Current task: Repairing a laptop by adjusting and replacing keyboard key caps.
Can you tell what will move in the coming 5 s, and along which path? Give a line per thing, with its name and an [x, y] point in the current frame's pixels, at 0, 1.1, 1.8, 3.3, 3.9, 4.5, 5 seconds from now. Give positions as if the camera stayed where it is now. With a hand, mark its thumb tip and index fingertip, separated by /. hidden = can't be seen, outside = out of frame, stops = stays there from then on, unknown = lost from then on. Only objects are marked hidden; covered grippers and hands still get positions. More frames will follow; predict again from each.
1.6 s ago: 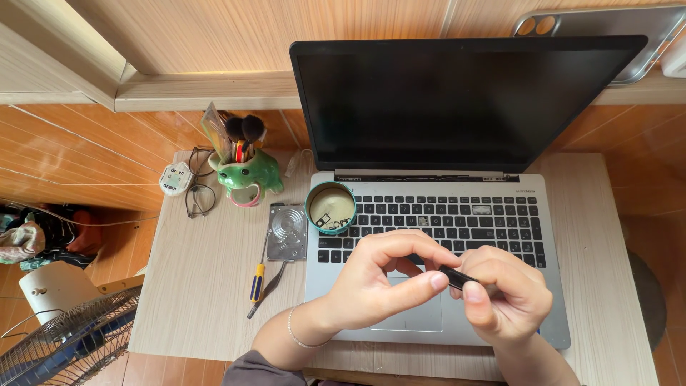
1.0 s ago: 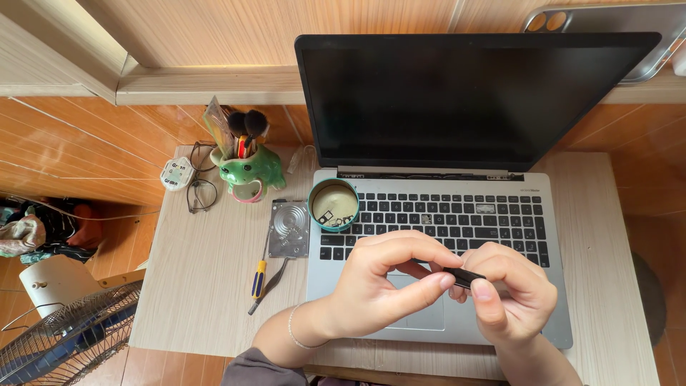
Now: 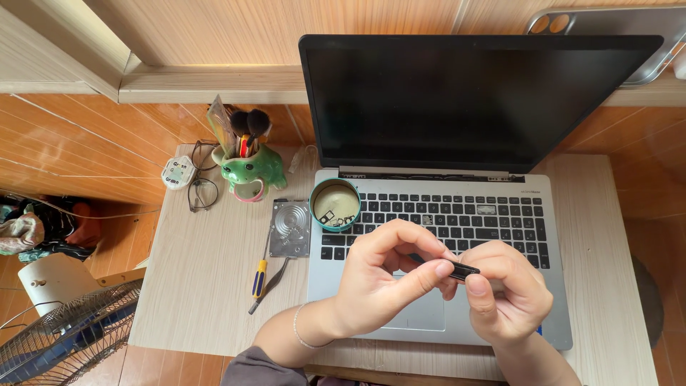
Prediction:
black rectangular keycap: [463, 271] [455, 264] [451, 269] [452, 279] stops
left hand: [441, 270]/[439, 256] [440, 256]/[436, 247] [438, 265]/[434, 254] [425, 293]/[433, 278] [422, 295]/[438, 281] [422, 297]/[436, 280] [419, 291]/[431, 274]
right hand: [470, 277]/[464, 272] [463, 262]/[452, 261] [443, 282]/[459, 249] [451, 296]/[463, 262] [451, 293]/[463, 263] [451, 294]/[460, 266] [450, 294]/[459, 268]

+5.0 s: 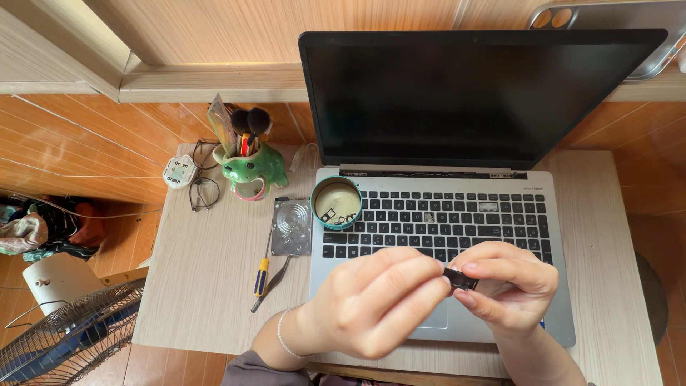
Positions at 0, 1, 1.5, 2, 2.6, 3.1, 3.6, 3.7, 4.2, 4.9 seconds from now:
black rectangular keycap: [460, 280] [513, 281] [494, 276] [489, 273] [482, 272] [482, 272] [481, 278] [480, 281] [482, 287] [480, 287]
small black key hinge clip: hidden [435, 289] [450, 283] [450, 282] [452, 276] [452, 264] [458, 283] [471, 289] hidden hidden
left hand: [426, 291]/[438, 273] [434, 278]/[455, 276] [441, 292]/[458, 262] [446, 295]/[448, 262] [444, 290]/[437, 271] [452, 292]/[459, 276] [455, 310]/[473, 305] [456, 310]/[473, 306] [451, 305]/[478, 301] [457, 307]/[476, 291]
right hand: [456, 293]/[466, 267] [541, 270]/[498, 263] [520, 263]/[474, 256] [515, 260]/[469, 249] [507, 260]/[468, 251] [506, 261]/[469, 253] [504, 266]/[468, 257] [504, 267]/[467, 259] [500, 279]/[467, 267] [497, 280]/[466, 268]

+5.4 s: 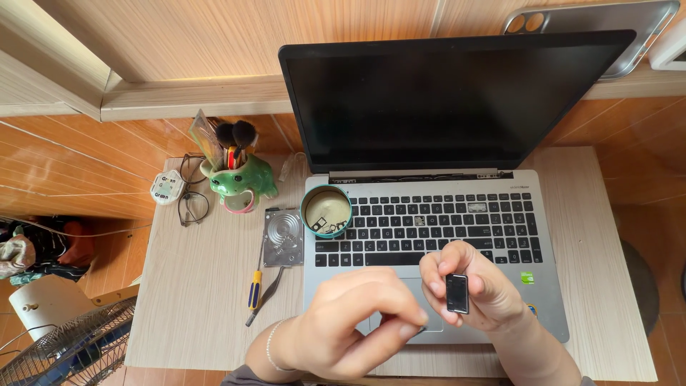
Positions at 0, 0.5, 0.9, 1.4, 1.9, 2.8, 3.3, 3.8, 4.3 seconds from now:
black rectangular keycap: [457, 294] [450, 273] [451, 286] [459, 283] [455, 286] [461, 222] [479, 228] [478, 288] [469, 289]
small black key hinge clip: [420, 330] hidden hidden hidden hidden [356, 281] stops
yellow and blue screwdriver: [256, 281] [256, 281] [256, 281] [256, 281] [256, 281] [256, 281] [240, 272] [388, 354] [394, 341]
left hand: [418, 328]/[421, 319] [445, 295]/[441, 279] [444, 300]/[436, 294] [445, 303]/[442, 290] [449, 303]/[440, 297] [337, 284]/[331, 271] [246, 275]/[241, 264] [382, 349]/[393, 337] [380, 355]/[399, 326]
right hand: [480, 281]/[448, 273] [459, 286]/[463, 262] [459, 300]/[459, 275] [470, 292]/[457, 266] [462, 298]/[460, 275] [486, 219]/[465, 208] [495, 213]/[466, 214] [491, 268]/[459, 273] [482, 273]/[460, 273]

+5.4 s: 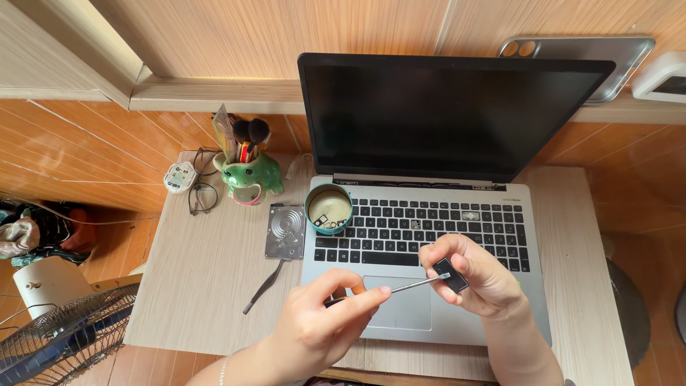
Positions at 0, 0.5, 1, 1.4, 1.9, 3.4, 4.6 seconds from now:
black rectangular keycap: [450, 276] [442, 286] [434, 271] [435, 279] [430, 283] [426, 281] [411, 276]
yellow and blue screwdriver: [371, 295] [376, 300] [362, 294] [367, 297] [363, 295] [351, 303] [360, 305]
left hand: [366, 310]/[385, 291] [358, 324]/[392, 296] [356, 318]/[390, 286] [365, 316]/[390, 292] [362, 311]/[386, 293] [357, 323]/[377, 296] [401, 303]/[390, 279]
right hand: [463, 258]/[437, 262] [449, 269]/[431, 272] [440, 257]/[426, 263] [444, 261]/[427, 268] [439, 267]/[425, 266] [435, 268]/[412, 264] [427, 291]/[418, 261]

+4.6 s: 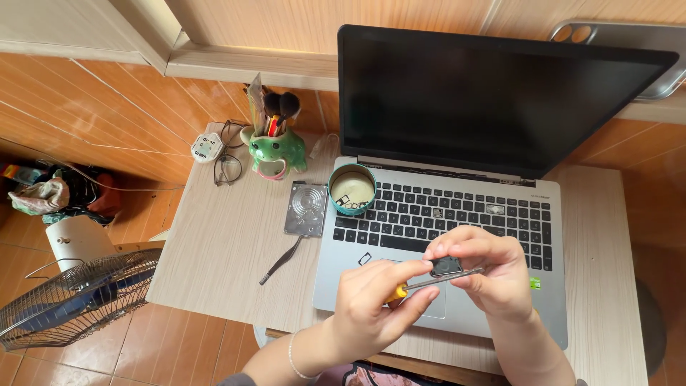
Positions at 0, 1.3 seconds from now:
black rectangular keycap: [446, 266] [457, 277]
yellow and blue screwdriver: [406, 288] [408, 308]
left hand: [435, 293]/[426, 267] [436, 311]/[426, 287]
right hand: [460, 283]/[454, 252] [474, 281]/[460, 255]

